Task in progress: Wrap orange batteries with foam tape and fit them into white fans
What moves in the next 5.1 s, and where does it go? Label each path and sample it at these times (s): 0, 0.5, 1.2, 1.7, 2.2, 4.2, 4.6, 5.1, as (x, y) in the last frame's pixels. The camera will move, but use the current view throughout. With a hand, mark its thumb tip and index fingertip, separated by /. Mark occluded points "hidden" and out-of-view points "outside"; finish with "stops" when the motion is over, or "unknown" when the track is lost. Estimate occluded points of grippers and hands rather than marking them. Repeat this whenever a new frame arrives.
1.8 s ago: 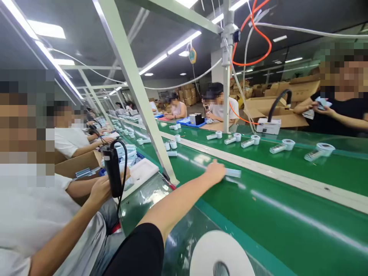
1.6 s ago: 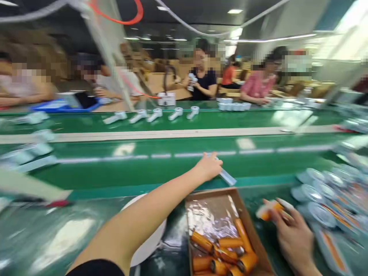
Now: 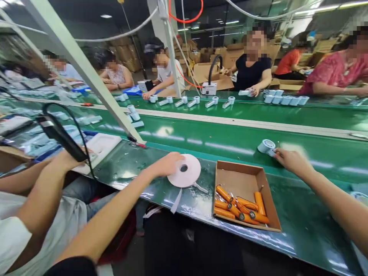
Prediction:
white foam tape roll: (184, 169) (182, 168) (179, 180) (185, 189) (186, 191) (174, 179) stops
white handheld fan: (281, 152) (309, 153) stops
white handheld fan: hidden hidden hidden hidden hidden (236, 147) (250, 147) (256, 149)
orange battery: (301, 154) (320, 160) stops
orange battery: hidden hidden (236, 221) (260, 230) (268, 224) hidden (258, 147) (263, 152)
left hand: (180, 169)/(190, 160) (172, 184)/(182, 170) (187, 202)/(180, 183) (184, 211)/(192, 197) (194, 212)/(192, 199) (252, 158)/(249, 156) (249, 148)/(245, 147) (251, 148)/(250, 148)

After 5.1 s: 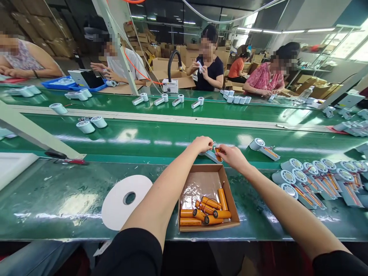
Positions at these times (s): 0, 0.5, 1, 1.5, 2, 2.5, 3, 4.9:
white foam tape roll: (128, 200) (128, 200) (128, 200) (130, 204) (108, 212) (133, 209) (153, 207) (127, 206)
white handheld fan: (211, 154) (213, 152) (216, 155) (240, 188) stops
orange battery: (219, 154) (217, 156) (227, 162) (250, 177) stops
orange battery: hidden hidden hidden hidden hidden (214, 198) (208, 186) hidden
left hand: (210, 148)/(210, 149) (218, 146)/(214, 143) (153, 194)/(157, 183) (113, 247)/(129, 212) (114, 241)/(105, 227) unknown
right hand: (217, 152)/(217, 151) (214, 157)/(214, 154) (221, 153)/(218, 155) (209, 162)/(206, 156) outside (216, 200)/(215, 198) (209, 191)/(206, 176) unknown

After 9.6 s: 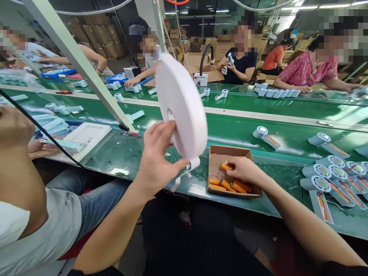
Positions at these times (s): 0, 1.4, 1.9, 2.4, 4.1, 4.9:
white foam tape roll: hidden (172, 172) hidden hidden (166, 165) (158, 163)
white handheld fan: (135, 117) (135, 117) (183, 120) (235, 124) (277, 128) (277, 128)
orange battery: (228, 168) (282, 146) (263, 151) (264, 148) hidden (312, 138)
right hand: (229, 170)/(228, 168) (281, 148)/(295, 139) (260, 150)/(267, 147) (262, 149)/(268, 146) (254, 134)/(253, 127) (238, 167)/(241, 166)

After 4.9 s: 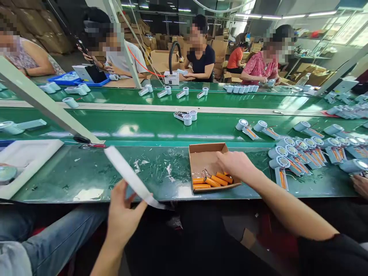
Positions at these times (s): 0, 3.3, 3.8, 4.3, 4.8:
white foam tape roll: (132, 178) (146, 170) (146, 170) (146, 170) (151, 169)
white handheld fan: (24, 126) hidden (207, 136) (210, 138) (233, 131)
orange battery: hidden (244, 136) (211, 136) (224, 136) (238, 135)
right hand: (219, 164)/(221, 162) (239, 139)/(243, 133) (211, 141)/(209, 138) (216, 144)/(216, 144) (221, 157)/(221, 156)

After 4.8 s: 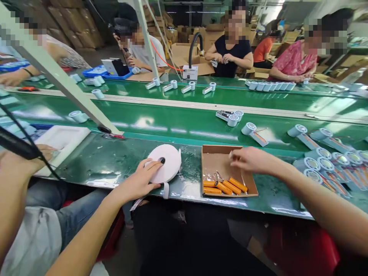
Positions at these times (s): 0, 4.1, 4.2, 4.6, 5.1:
left hand: (158, 183)/(164, 166) (203, 128)/(202, 129) (204, 127)/(203, 128) (209, 128)/(207, 129) (212, 126)/(211, 127)
right hand: (236, 160)/(236, 158) (204, 139)/(203, 132) (203, 139)/(204, 134) (208, 137)/(211, 136) (212, 131)/(216, 130)

